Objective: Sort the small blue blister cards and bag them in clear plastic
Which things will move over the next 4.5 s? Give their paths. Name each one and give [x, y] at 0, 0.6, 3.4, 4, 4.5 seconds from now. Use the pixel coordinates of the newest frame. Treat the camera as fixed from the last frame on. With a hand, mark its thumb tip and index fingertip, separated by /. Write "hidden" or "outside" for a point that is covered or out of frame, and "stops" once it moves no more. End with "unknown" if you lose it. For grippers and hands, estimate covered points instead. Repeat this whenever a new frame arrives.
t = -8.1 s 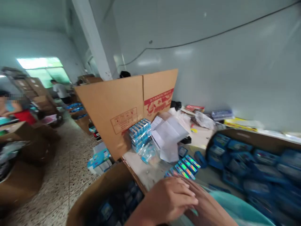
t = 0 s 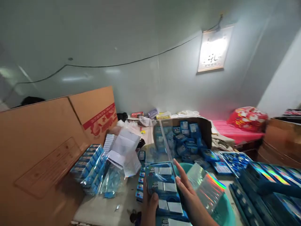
clear plastic bag of blue blister cards: [165, 193] [139, 195] [144, 195] [140, 185] [141, 186]
right hand: [177, 176]/[173, 161] [145, 181]/[144, 178] [155, 217]/[150, 194] [150, 210]/[146, 195] [153, 209]/[146, 189]

